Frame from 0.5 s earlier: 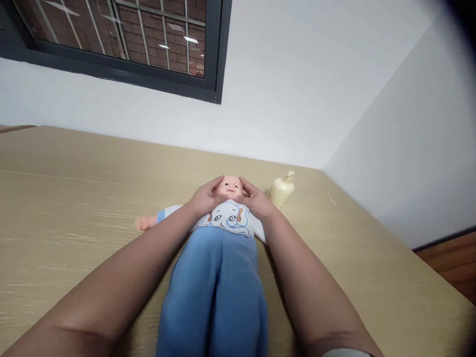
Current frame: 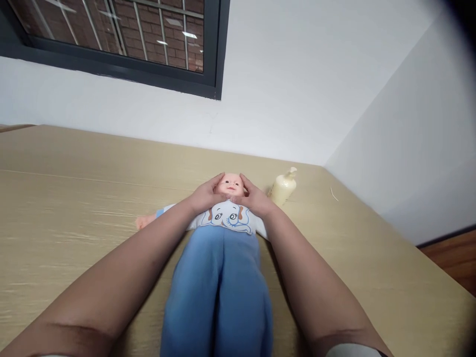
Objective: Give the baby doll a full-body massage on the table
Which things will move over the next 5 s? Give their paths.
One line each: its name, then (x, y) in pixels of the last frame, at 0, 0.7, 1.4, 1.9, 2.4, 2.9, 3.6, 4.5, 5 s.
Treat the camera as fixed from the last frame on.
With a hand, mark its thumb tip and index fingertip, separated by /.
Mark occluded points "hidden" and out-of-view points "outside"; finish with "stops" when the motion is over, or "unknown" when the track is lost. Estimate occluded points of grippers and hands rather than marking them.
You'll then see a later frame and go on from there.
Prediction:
right hand: (232, 199)/(242, 174) (236, 193)/(240, 174) (232, 196)/(240, 173) (232, 194)/(239, 173) (233, 195)/(239, 174) (230, 197)/(239, 174) (237, 189)/(238, 175) (234, 191)/(233, 177) (229, 196)/(237, 175)

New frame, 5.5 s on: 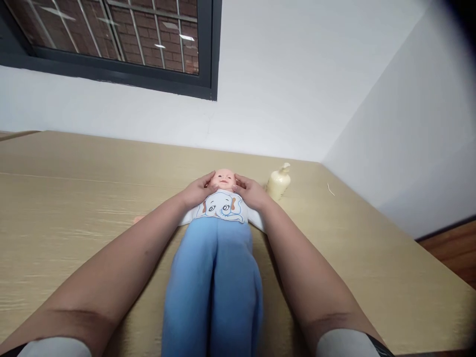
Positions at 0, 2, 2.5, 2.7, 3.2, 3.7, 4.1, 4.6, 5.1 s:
baby doll in blue and white outfit: (218, 229) (220, 241) stops
left hand: (222, 184)/(220, 173) (232, 159)/(242, 162) (182, 144)/(210, 153) (195, 150)/(222, 157) (181, 147)/(208, 153) unknown
right hand: (232, 186)/(232, 174) (236, 167)/(233, 156) (181, 204)/(189, 180) (177, 209)/(193, 175) (177, 213)/(191, 176) (186, 205)/(202, 171) (172, 221)/(187, 173) (176, 216)/(187, 173) (181, 211)/(196, 170)

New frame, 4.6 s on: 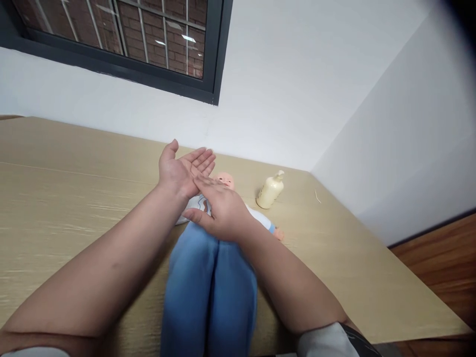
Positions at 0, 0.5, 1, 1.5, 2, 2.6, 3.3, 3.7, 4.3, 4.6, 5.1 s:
baby doll in blue and white outfit: (217, 243) (217, 243) (217, 243) (217, 243) (217, 243) (217, 243) (214, 231) stops
left hand: (177, 141)/(202, 146) (197, 152)/(220, 158) (183, 145)/(208, 152) (186, 145)/(211, 153) (193, 149)/(218, 158) (194, 146)/(221, 157) (210, 197)/(213, 194) (209, 199)/(214, 197) (220, 249)/(235, 241) (229, 286)/(252, 253) (211, 207)/(220, 199)
right hand: (180, 214)/(190, 174) (185, 210)/(199, 172) (185, 214)/(189, 178) (184, 210)/(198, 173) (183, 213)/(198, 173) (181, 215)/(196, 170) (208, 257)/(194, 243) (209, 263)/(200, 225) (236, 207)/(229, 199) (235, 209)/(228, 200) (239, 205)/(231, 201)

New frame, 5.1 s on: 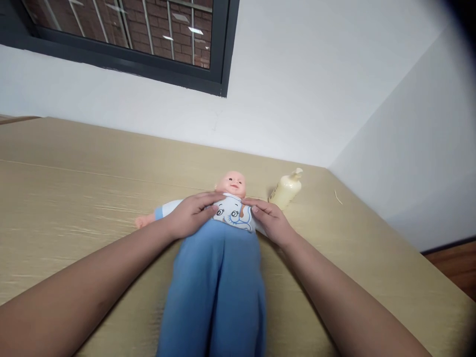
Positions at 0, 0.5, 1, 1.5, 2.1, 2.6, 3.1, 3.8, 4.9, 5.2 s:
left hand: (221, 209)/(231, 200) (217, 204)/(225, 195) (218, 205)/(225, 195) (226, 247)/(240, 227) (226, 236)/(242, 222) (217, 207)/(222, 198) (217, 208)/(223, 198) (240, 288)/(266, 274) (220, 208)/(227, 197) (221, 208)/(227, 197)
right hand: (252, 208)/(243, 203) (217, 309)/(198, 273) (238, 225)/(232, 203) (249, 209)/(240, 201) (244, 217)/(236, 204) (236, 241)/(227, 222) (233, 238)/(228, 208) (248, 209)/(241, 210) (228, 248)/(219, 219) (239, 221)/(236, 202)

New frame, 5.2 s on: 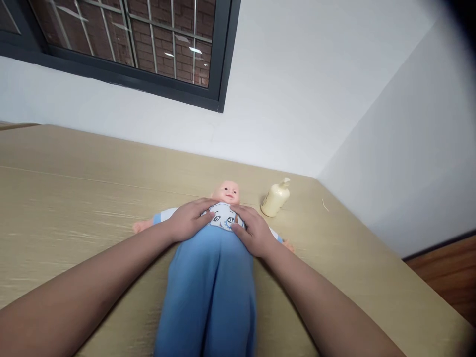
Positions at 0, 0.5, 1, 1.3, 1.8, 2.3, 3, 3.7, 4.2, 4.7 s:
baby doll in blue and white outfit: (220, 240) (220, 239) (221, 239) (219, 235) (217, 227) (215, 223) stops
left hand: (216, 213)/(222, 203) (215, 211)/(219, 204) (174, 228)/(176, 207) (164, 218)/(154, 219) (157, 211)/(158, 211) (151, 207)/(154, 208) unknown
right hand: (232, 225)/(230, 208) (238, 220)/(233, 209) (255, 240)/(258, 229) (268, 236)/(277, 235) (278, 221)/(278, 221) (278, 214)/(279, 218) (276, 216)/(280, 220) (274, 219)/(279, 221) (277, 215)/(276, 217) (274, 216)/(278, 220)

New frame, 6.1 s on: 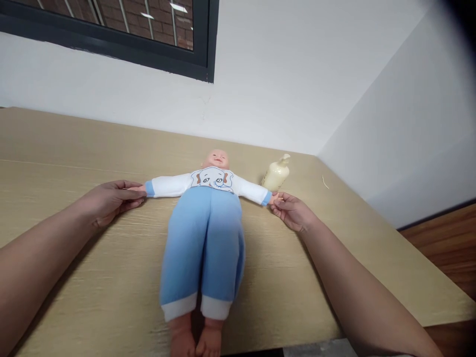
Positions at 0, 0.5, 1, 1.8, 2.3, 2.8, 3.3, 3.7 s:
baby doll in blue and white outfit: (209, 202) (211, 204) (212, 203) (211, 202) (211, 202) (215, 211) (221, 223) (221, 223)
left hand: (148, 195)/(147, 190) (143, 190)/(141, 191) (147, 192)/(139, 193) (155, 201)/(149, 187) unknown
right hand: (274, 200)/(274, 198) (278, 192)/(277, 198) (273, 199)/(276, 200) (268, 206)/(269, 196) (272, 199)/(276, 196) (285, 188)/(280, 186) (243, 228)/(240, 199) (248, 214)/(254, 193)

